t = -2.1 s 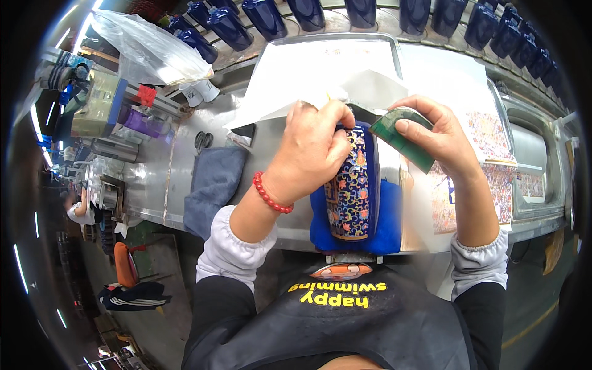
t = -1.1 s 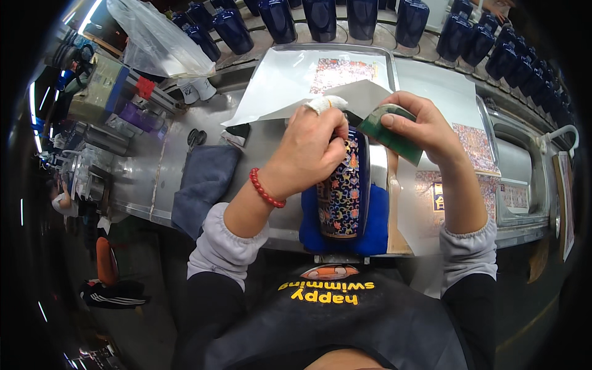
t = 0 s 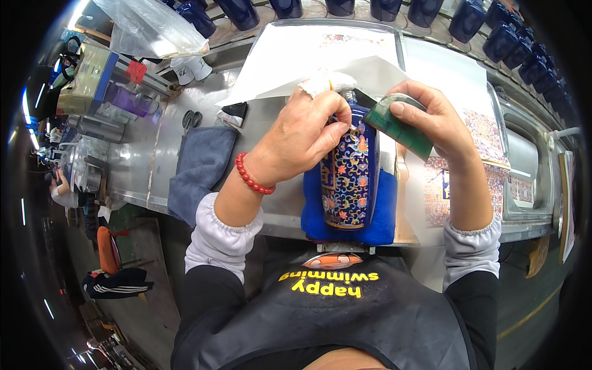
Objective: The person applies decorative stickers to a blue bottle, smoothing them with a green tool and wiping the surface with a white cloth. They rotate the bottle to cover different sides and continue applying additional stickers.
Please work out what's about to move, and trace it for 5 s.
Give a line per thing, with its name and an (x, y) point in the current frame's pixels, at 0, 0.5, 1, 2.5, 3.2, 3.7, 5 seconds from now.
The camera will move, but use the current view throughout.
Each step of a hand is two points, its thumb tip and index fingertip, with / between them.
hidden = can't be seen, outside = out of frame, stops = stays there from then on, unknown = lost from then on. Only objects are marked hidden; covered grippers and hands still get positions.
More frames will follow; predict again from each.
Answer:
green squeegee: (400, 127) (395, 141) (396, 139) (395, 126) (387, 111) (401, 119) hidden
left hand: (340, 125)/(341, 120) (329, 132)/(338, 123) (333, 139)/(344, 128) (337, 143)/(344, 132) (327, 143)/(330, 132) (339, 137)/(345, 127) (369, 191)/(357, 123)
right hand: (393, 106)/(385, 103) (386, 125)/(382, 117) (387, 121)/(384, 114) (380, 111)/(379, 102) (365, 111)/(359, 95) (392, 107)/(388, 94) (374, 166)/(379, 127)

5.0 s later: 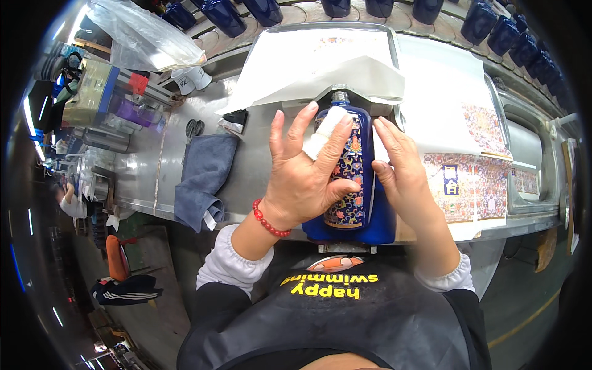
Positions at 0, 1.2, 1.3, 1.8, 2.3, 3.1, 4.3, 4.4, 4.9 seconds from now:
blue decorated bottle: (350, 165) (350, 163) (360, 160) (344, 157) (344, 163) (365, 181) (342, 151) (340, 158) (344, 162)
green squeegee: hidden hidden hidden hidden hidden hidden (351, 198) (362, 196) (371, 159)
left hand: (364, 190)/(349, 123) (380, 228)/(356, 145) (381, 229)/(362, 149) (370, 247)/(355, 179) (360, 253)/(347, 192) (394, 208)/(378, 131) (345, 215)/(321, 165) (349, 216)/(327, 166) (353, 215)/(316, 161)
right hand: (370, 165)/(372, 126) (368, 181)/(374, 143) (368, 181)/(374, 143) (368, 178)/(376, 140) (367, 177)/(374, 140) (369, 180)/(374, 142) (353, 198)/(360, 169) (362, 194)/(369, 170) (373, 148)/(376, 124)

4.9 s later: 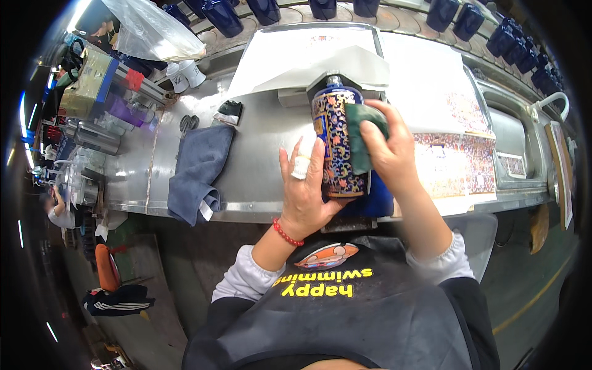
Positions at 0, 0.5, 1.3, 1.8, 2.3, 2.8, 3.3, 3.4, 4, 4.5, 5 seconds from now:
green squeegee: (364, 135) (372, 126) (365, 187) (372, 122) (349, 196) (371, 203) (389, 180) (383, 180) (374, 182) (351, 181) (397, 169)
left hand: (350, 194)/(314, 139) (349, 198)/(321, 139) (359, 196)/(321, 127) (350, 200)/(309, 136) (355, 201)/(311, 134) (357, 201)/(309, 132) (357, 197)/(316, 132) (358, 196)/(316, 132) (339, 186)/(319, 135) (339, 188)/(322, 137) (341, 184)/(317, 137)
right hand: (366, 124)/(368, 104) (379, 112)/(375, 100) (386, 192)/(367, 183) (368, 125)/(361, 111) (364, 180)/(349, 172) (382, 210)/(372, 199) (389, 175)/(389, 160) (380, 175)/(382, 154) (373, 175)/(368, 143) (352, 172)/(340, 151) (394, 168)/(400, 141)

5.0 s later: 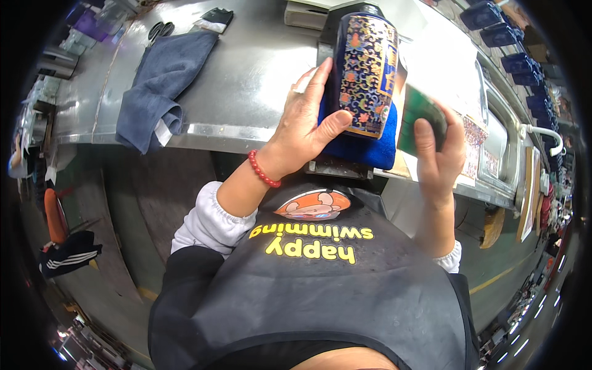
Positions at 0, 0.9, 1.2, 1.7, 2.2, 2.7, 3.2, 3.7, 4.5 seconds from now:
blue decorated bottle: (364, 76) (369, 67) (374, 67) (367, 66) (367, 61) (373, 63) (363, 72) stops
green squeegee: (419, 122) (396, 128) (395, 129) (392, 130) (392, 129) (391, 129) (406, 31) (359, 136) (401, 129)
left hand: (352, 119)/(327, 62) (388, 164)/(356, 75) (403, 121)/(357, 34) (387, 83)/(341, 20) (384, 78)/(342, 19) (390, 83)/(356, 16) (357, 79)/(324, 36) (342, 138)/(330, 64) (355, 115)/(328, 59)
right hand: (418, 119)/(429, 95) (397, 120)/(400, 110) (396, 121)/(401, 110) (395, 122)/(400, 111) (395, 121)/(400, 110) (392, 120)/(397, 110) (401, 26)/(397, 14) (376, 134)/(365, 115) (398, 119)/(401, 108)

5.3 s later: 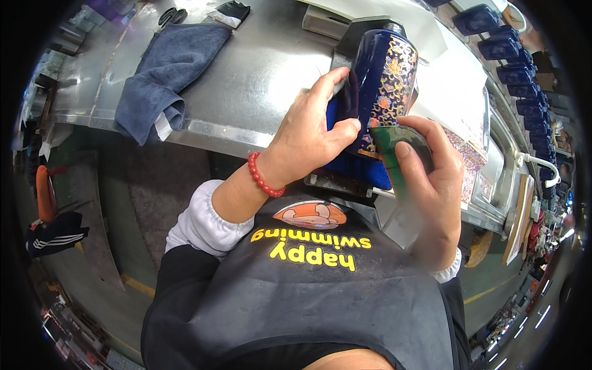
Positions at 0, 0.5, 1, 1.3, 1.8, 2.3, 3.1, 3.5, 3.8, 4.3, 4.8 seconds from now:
blue decorated bottle: (381, 90) (381, 90) (380, 90) (381, 90) (381, 90) (382, 91) (383, 91) (387, 89) (392, 84) (387, 91) (376, 94)
green squeegee: (399, 157) (398, 157) (405, 159) (405, 159) (404, 159) (411, 164) (410, 169) (404, 151) (401, 151) (400, 149) (415, 97)
left hand: (356, 124)/(344, 74) (351, 123)/(344, 76) (358, 129)/(344, 73) (359, 125)/(343, 72) (349, 119)/(348, 78) (344, 160)/(370, 152) (359, 187)/(360, 132) (393, 196)/(389, 102) (407, 168)/(392, 73) (395, 141)/(372, 54) (352, 164)/(346, 91)
right hand: (402, 145)/(403, 123) (399, 146)/(399, 124) (407, 147)/(407, 127) (405, 148)/(406, 129) (405, 148)/(406, 128) (410, 155)/(417, 133) (397, 171)/(404, 158) (405, 143)/(409, 138) (403, 143)/(408, 138) (403, 142)/(406, 135) (401, 114)/(405, 100)

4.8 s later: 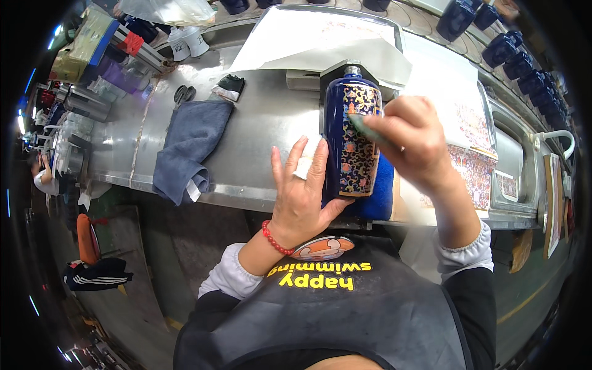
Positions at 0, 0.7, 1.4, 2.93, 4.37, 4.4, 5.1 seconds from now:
blue decorated bottle: (352, 136) (352, 134) (353, 130) (339, 135) (329, 148) (330, 148) (353, 136)
green squeegee: (372, 132) (353, 240) (393, 176) hidden hidden hidden hidden
small floral decal sticker: (473, 124) (473, 124) (473, 124) (473, 124) (459, 83) (460, 82) (483, 51)
left hand: (348, 202)/(323, 142) (349, 199)/(317, 140) (354, 233)/(365, 176) (314, 204)/(311, 182) (321, 208)/(302, 170) (323, 207)/(302, 168) (346, 196)/(345, 148)
right hand: (367, 150)/(359, 139) (369, 217)/(358, 210) (392, 171)/(394, 171) (493, 145)/(486, 128) (461, 68)/(468, 64) (462, 67)/(469, 65) (497, 43)/(500, 42)

